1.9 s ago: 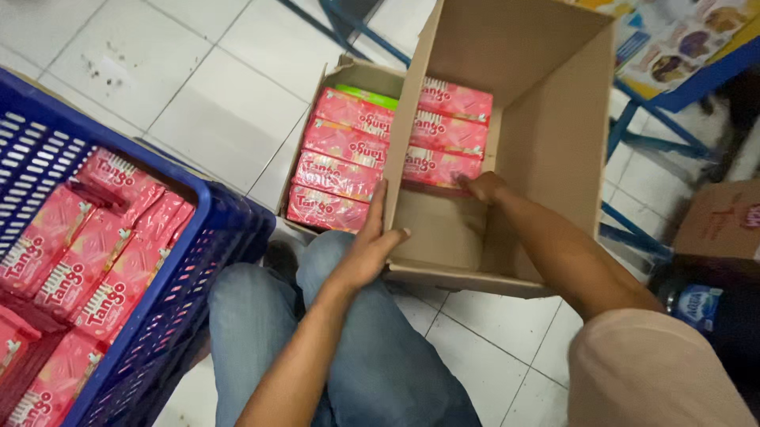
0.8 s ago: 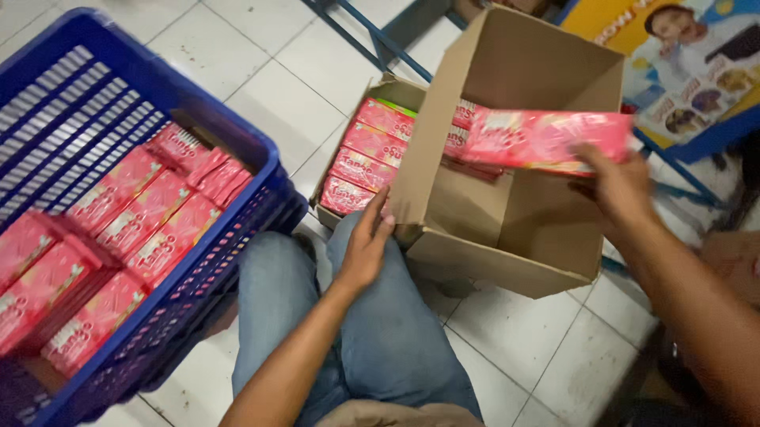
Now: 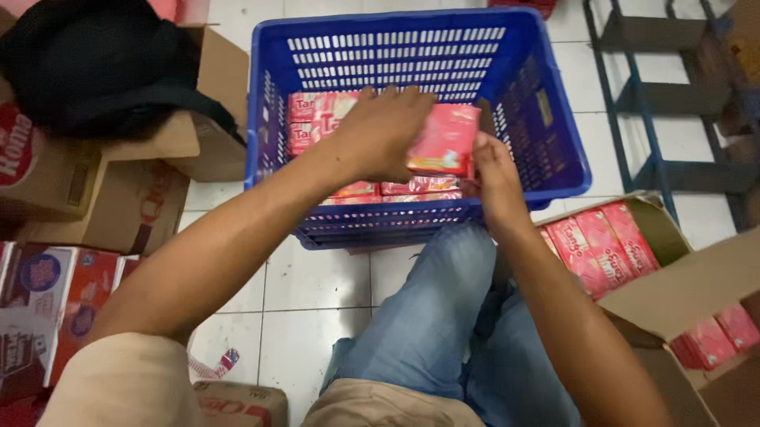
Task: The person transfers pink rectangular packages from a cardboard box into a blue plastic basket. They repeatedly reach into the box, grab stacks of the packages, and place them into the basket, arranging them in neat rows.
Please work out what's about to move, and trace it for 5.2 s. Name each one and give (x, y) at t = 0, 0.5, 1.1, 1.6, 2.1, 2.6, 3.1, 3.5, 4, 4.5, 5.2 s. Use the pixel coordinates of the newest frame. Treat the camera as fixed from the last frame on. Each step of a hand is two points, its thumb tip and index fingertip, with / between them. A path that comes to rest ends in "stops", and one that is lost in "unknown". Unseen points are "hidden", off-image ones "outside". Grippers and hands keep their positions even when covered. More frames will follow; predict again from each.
stack of pink Tango wafer packs: (398, 136) (330, 171) (389, 168) (422, 168) (318, 178) stops
stack of pink Tango wafer packs: (705, 344) (705, 344) (705, 344) (705, 344) (705, 344) (705, 344) (673, 327) (687, 328) (715, 347) outside (425, 125)
tall open cardboard box: (695, 338) (695, 338) (695, 338) (695, 338) (695, 338) (695, 338) (755, 373) (732, 389) (744, 379) (721, 357) (666, 326)
left hand: (405, 178)/(435, 103) (347, 161)/(350, 149) (402, 167)/(416, 151) (438, 167)/(470, 151) (370, 196)/(368, 132) (648, 337)/(663, 259) (640, 362)/(678, 315) (613, 359)/(659, 342) (627, 364)/(680, 344) (613, 340)/(644, 278) (410, 166)/(462, 80)
right hand: (475, 133)/(467, 133) (430, 178)/(443, 163) (483, 193)/(499, 183) (528, 217)/(544, 212) (424, 187)/(429, 176) (715, 239)/(724, 232) (715, 352)/(733, 374) (715, 335)/(689, 334) (737, 352)/(734, 362) outside (461, 126)/(468, 119)

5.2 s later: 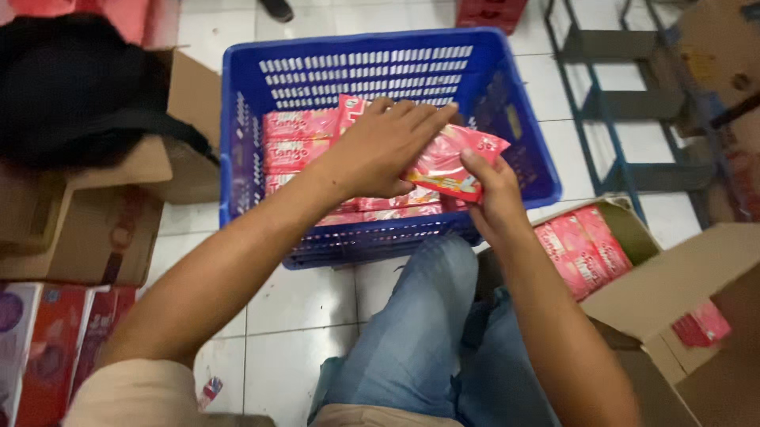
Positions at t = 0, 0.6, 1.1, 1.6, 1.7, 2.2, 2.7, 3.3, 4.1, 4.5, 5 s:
stack of pink Tango wafer packs: (422, 148) (329, 208) (312, 208) stops
left hand: (409, 188)/(457, 107) (329, 235)/(341, 188) (319, 229)/(325, 189) (299, 117)/(296, 92) (295, 104)/(295, 78) (277, 101)/(290, 83) (262, 103)/(279, 72) (262, 98)/(279, 71) (277, 111)/(293, 101) (330, 125)/(324, 108) (355, 111)/(328, 120)
right hand: (457, 149)/(463, 141) (414, 163)/(418, 153) (395, 181)/(399, 164) (363, 227)/(358, 171) (357, 224)/(355, 171) (337, 138)/(361, 125) (300, 115)/(313, 94) (291, 133)/(294, 132) (300, 100)/(310, 99) (403, 144)/(401, 135) (427, 131)/(422, 123)

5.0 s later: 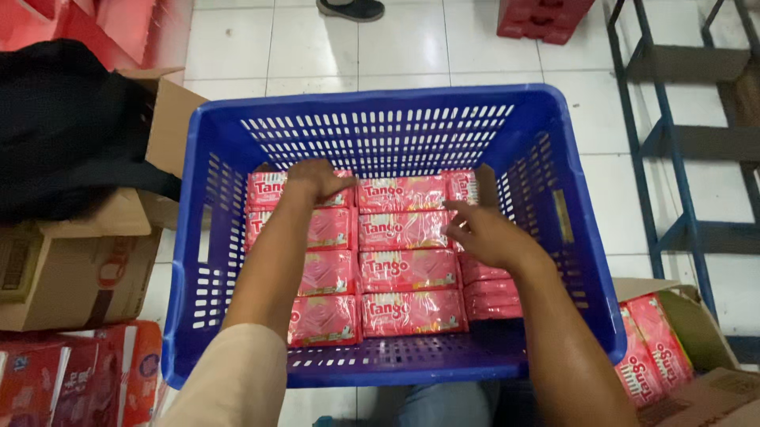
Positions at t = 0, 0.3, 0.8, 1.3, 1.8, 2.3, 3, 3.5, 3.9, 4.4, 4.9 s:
tall open cardboard box: (707, 403) (707, 403) (707, 403) (707, 403) (707, 403) (707, 403) (707, 403) (707, 403) (707, 403) outside outside
left hand: (360, 180)/(329, 181) (359, 188)/(329, 177) (358, 186)/(345, 173) (507, 237)/(496, 246) (522, 240)/(512, 231) (500, 252)/(508, 253) (489, 239)/(478, 241) (489, 256)/(490, 242) outside outside outside
right hand: (447, 228)/(442, 208) (481, 201)/(476, 184) (524, 175)/(515, 159) (566, 161)/(563, 146) (565, 160)/(561, 149) (561, 157)/(559, 146) (574, 161)/(569, 144) (651, 404)/(667, 390) outside outside outside

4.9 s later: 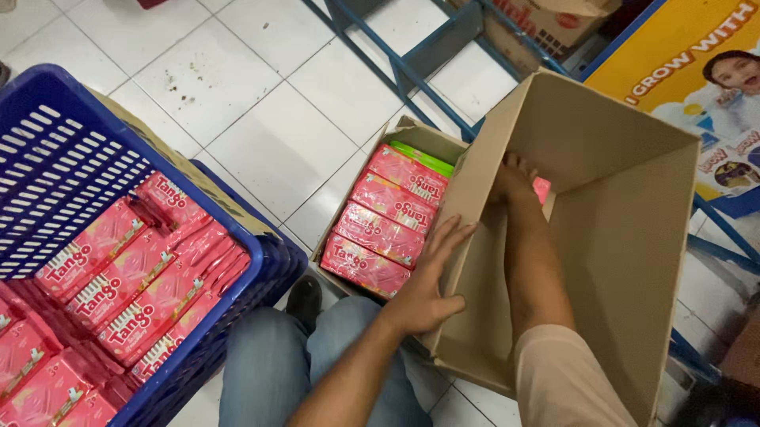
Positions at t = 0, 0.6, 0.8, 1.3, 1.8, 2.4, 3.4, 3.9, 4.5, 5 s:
stack of pink Tango wafer packs: (532, 187) (572, 184) (602, 159) outside outside (142, 351) (153, 334) stops
tall open cardboard box: (564, 249) (563, 233) (546, 227) (520, 219) stops
left hand: (458, 306)/(475, 229) (467, 295)/(463, 253) (422, 382)/(427, 354) outside outside (138, 367)/(144, 326) (167, 215)/(191, 208) (203, 232)/(208, 211) (243, 286)/(219, 213) (240, 285)/(234, 228)
right hand: (480, 190)/(493, 154) (559, 181)/(568, 153) (584, 165)/(583, 156) outside (147, 316)/(121, 282) (136, 296)/(129, 283) (190, 233)/(198, 196) (183, 231)/(197, 192) (190, 229)/(199, 193) (189, 230)/(200, 194)

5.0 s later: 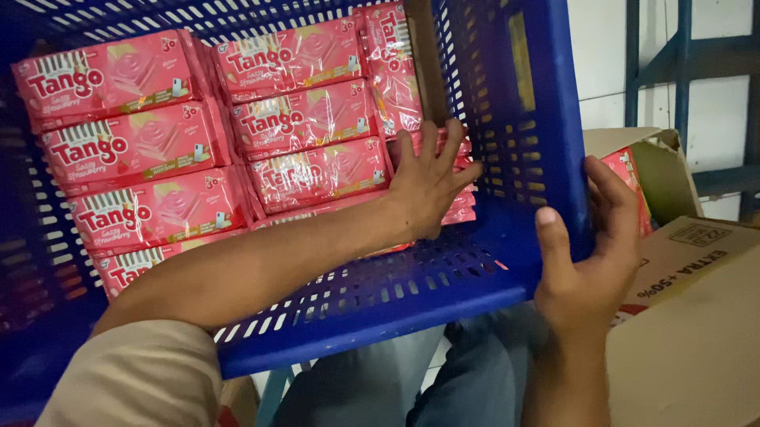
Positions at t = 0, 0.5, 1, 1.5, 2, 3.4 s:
tall open cardboard box: (689, 332) (689, 332) (689, 332) (689, 332) (689, 332) outside
left hand: (430, 229)/(472, 166) (420, 208)/(463, 152) (449, 234)/(477, 111) (452, 222)/(453, 138) outside outside
right hand: (550, 209)/(590, 164) (554, 209)/(595, 164) (556, 213)/(595, 167) (577, 223)/(615, 179) outside outside

